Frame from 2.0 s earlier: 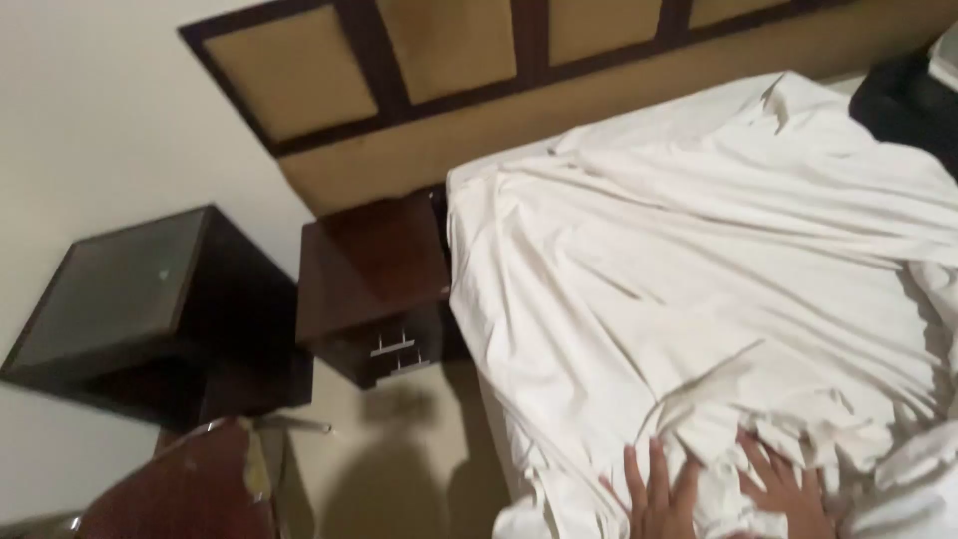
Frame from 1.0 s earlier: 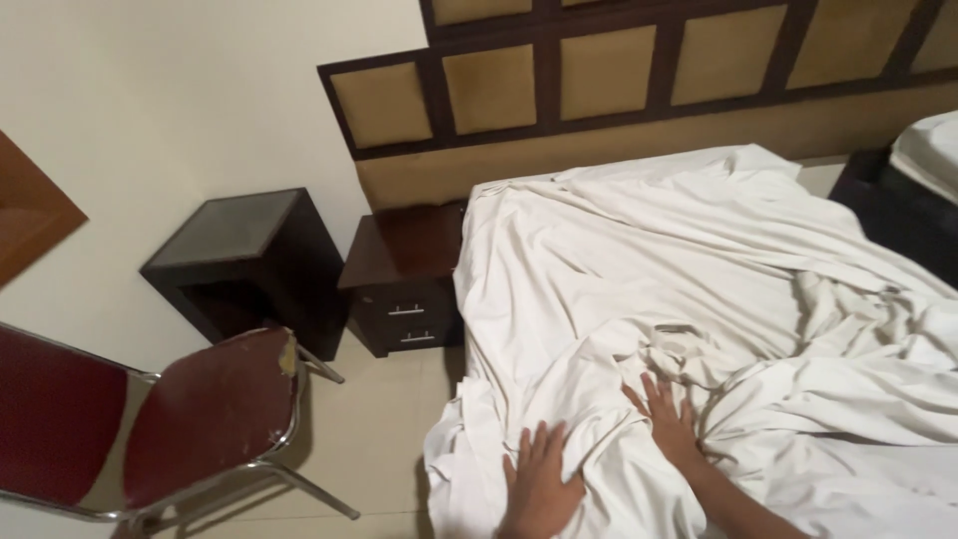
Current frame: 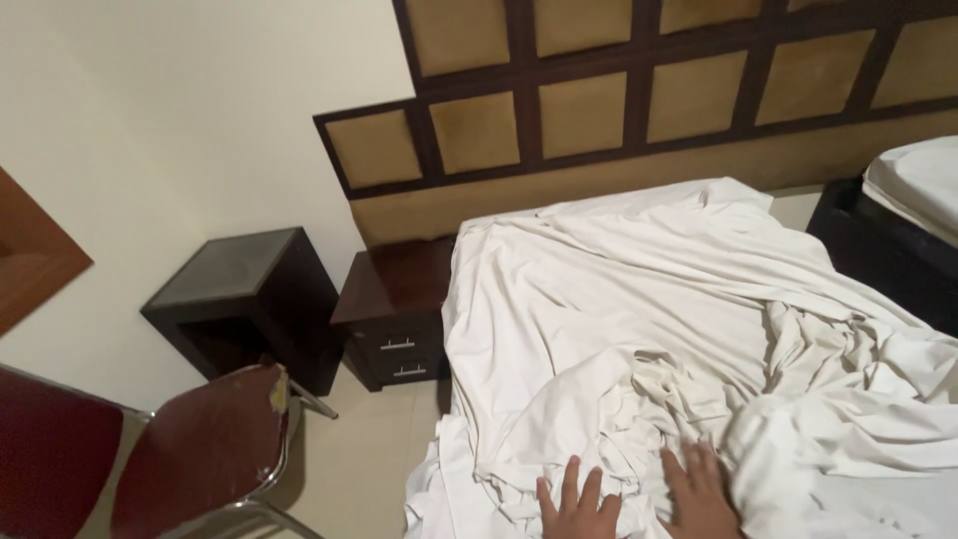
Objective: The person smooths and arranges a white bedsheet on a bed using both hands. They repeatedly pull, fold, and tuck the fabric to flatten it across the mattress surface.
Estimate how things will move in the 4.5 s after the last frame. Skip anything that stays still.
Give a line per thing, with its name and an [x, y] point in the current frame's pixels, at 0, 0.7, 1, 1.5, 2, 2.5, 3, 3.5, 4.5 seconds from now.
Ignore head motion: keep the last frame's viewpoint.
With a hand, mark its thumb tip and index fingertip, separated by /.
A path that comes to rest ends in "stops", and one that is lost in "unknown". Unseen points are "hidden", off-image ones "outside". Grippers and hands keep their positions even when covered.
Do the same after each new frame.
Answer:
white bedsheet: [674, 374] [663, 382] [669, 392] [673, 413] [675, 418] [680, 428] [683, 420] [683, 425] [706, 418]
left hand: [615, 512]/[607, 508] outside/[664, 484] [689, 536]/[658, 480] outside/[672, 517] outside outside outside outside outside
right hand: [648, 507]/[667, 449] outside/[752, 483] [714, 506]/[746, 448] [723, 516]/[755, 457] outside/[757, 504] outside outside outside outside/[776, 496]

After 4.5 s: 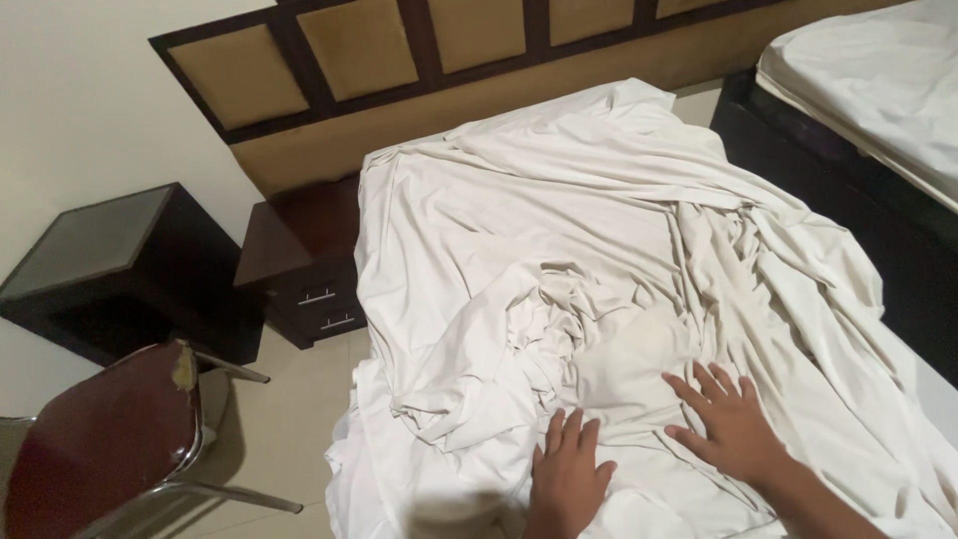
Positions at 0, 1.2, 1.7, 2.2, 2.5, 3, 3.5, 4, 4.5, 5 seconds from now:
white bedsheet: [606, 314] [599, 315] [599, 307] [590, 312] [590, 311] [582, 315] [585, 312] [586, 318] [604, 320] [605, 335]
left hand: [613, 469]/[594, 423] [601, 483]/[583, 411] [551, 465]/[541, 405] [534, 454]/[534, 428] [543, 458]/[538, 412] [535, 481]/[537, 433] [535, 483]/[533, 438] [517, 466]/[508, 460] [512, 490]/[511, 486] [518, 527]/[513, 524]
right hand: [668, 431]/[667, 371] [599, 471]/[601, 391] [584, 475]/[595, 399] [577, 484]/[592, 425] [568, 483]/[587, 424] [566, 477]/[577, 427] [565, 472]/[579, 423] [577, 477]/[581, 440] [597, 476]/[591, 444] [598, 521]/[601, 491]

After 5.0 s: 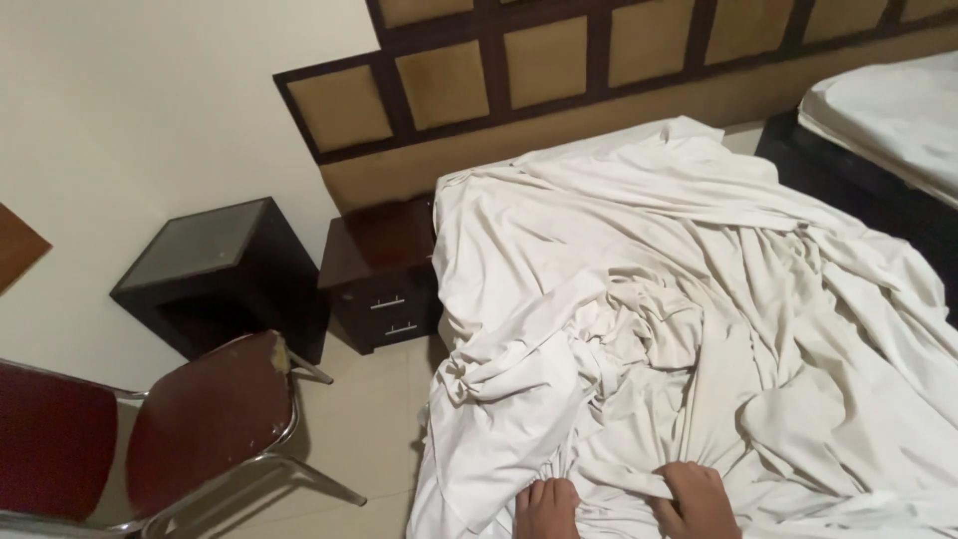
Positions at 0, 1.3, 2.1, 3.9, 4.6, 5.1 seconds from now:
white bedsheet: [659, 322] [655, 304] [651, 301] [624, 298] [623, 296] [630, 307]
left hand: [575, 502]/[570, 498] [603, 447]/[599, 447] [588, 474]/[580, 478] [593, 479]/[577, 468] [525, 442]/[530, 429] [544, 456]/[529, 425]
right hand: [654, 497]/[657, 468] [680, 436]/[677, 429] [680, 455]/[687, 448] [653, 448]/[656, 436] [607, 428]/[603, 407] [627, 416]/[624, 412]

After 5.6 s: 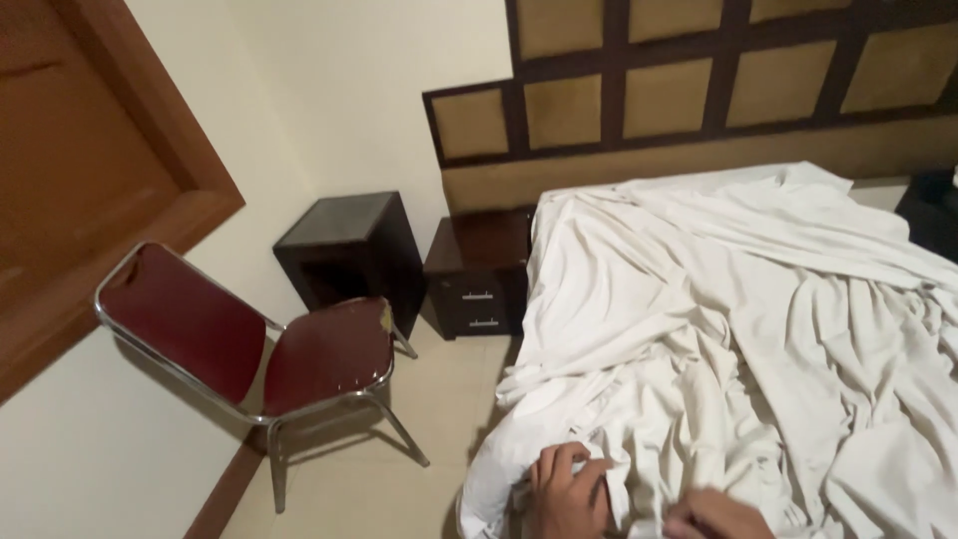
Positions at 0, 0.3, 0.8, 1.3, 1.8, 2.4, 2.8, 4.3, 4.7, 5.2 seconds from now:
white bedsheet: [726, 352] [722, 347] [709, 341] [676, 348] [621, 360] [533, 398] [522, 403] [678, 353] [669, 354] [634, 361]
left hand: [602, 485]/[607, 464] [593, 481]/[585, 447] [572, 476]/[566, 465] [493, 480]/[489, 468] [378, 511]/[368, 504] outside outside [485, 498]/[480, 468] [492, 506]/[489, 475] [410, 505]/[401, 489]
right hand: [673, 512]/[680, 509] [657, 469]/[653, 414] [648, 466]/[634, 438] [577, 450]/[575, 441] [538, 489]/[532, 479] [414, 422]/[423, 413] [392, 457]/[388, 445] [599, 488]/[586, 457] [588, 431]/[582, 413] [528, 423]/[516, 407]

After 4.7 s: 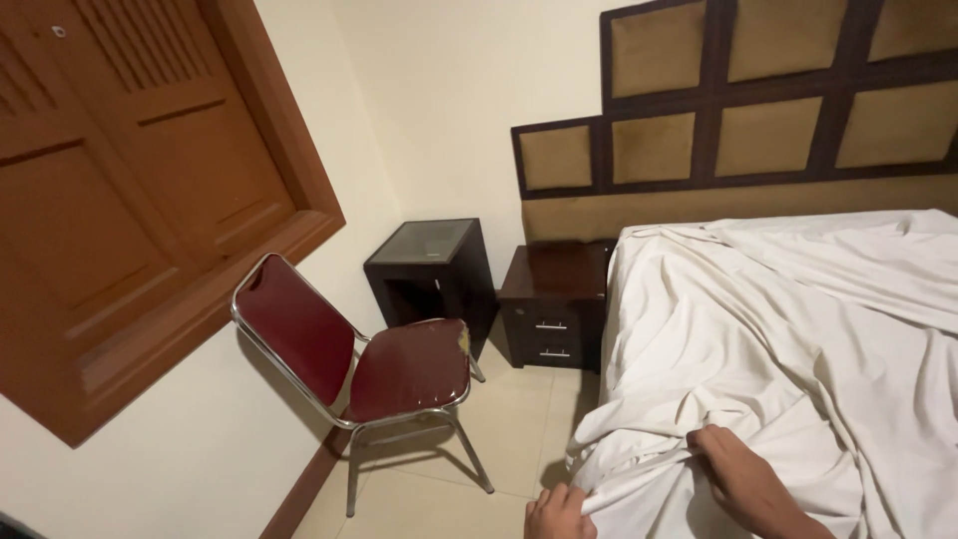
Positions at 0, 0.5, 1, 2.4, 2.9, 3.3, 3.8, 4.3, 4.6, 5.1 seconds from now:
white bedsheet: [786, 397] [756, 396] [775, 403] [870, 417] [870, 399] [841, 399] [857, 415] [874, 426] [864, 417] [870, 422]
left hand: [585, 525]/[583, 494] [517, 506]/[511, 490] outside/[534, 485] [679, 507]/[682, 497] [629, 477]/[627, 468] [534, 476]/[529, 472] [619, 512]/[602, 466] outside/[744, 515] outside outside
right hand: [696, 462]/[690, 444] [642, 443]/[631, 427] [650, 485]/[635, 425] outside/[784, 486] [776, 462]/[760, 417] [721, 457]/[695, 430] [770, 520]/[747, 461] outside/[818, 513] outside outside

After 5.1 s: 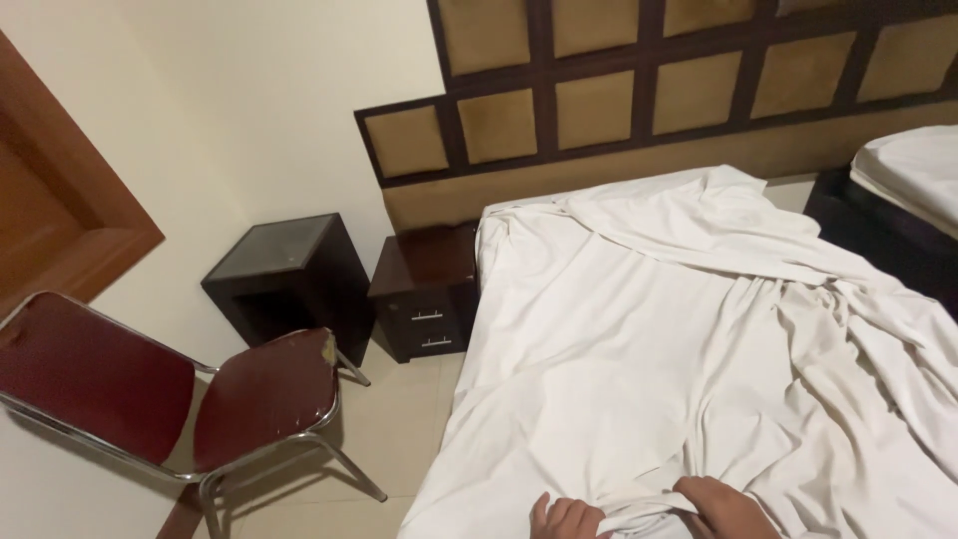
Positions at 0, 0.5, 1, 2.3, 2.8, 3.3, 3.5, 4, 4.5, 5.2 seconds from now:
white bedsheet: [674, 367] [679, 372] [674, 382] [673, 367] [677, 372] [715, 361] [714, 359] [695, 360] [687, 361] [682, 367]
left hand: [616, 533]/[598, 522] [610, 537]/[599, 535] [614, 535]/[596, 484] [632, 517]/[625, 505] outside/[696, 490] outside/[755, 468] [781, 514]/[745, 445] [772, 487]/[754, 423] [768, 494]/[754, 431] [768, 503]/[755, 442]
right hand: [686, 512]/[674, 487] outside/[685, 513] [718, 496]/[714, 444] [770, 494]/[763, 464] outside/[865, 497] outside/[887, 491] [839, 526]/[884, 475] [832, 513]/[870, 473] [832, 528]/[872, 497] [826, 530]/[871, 499]

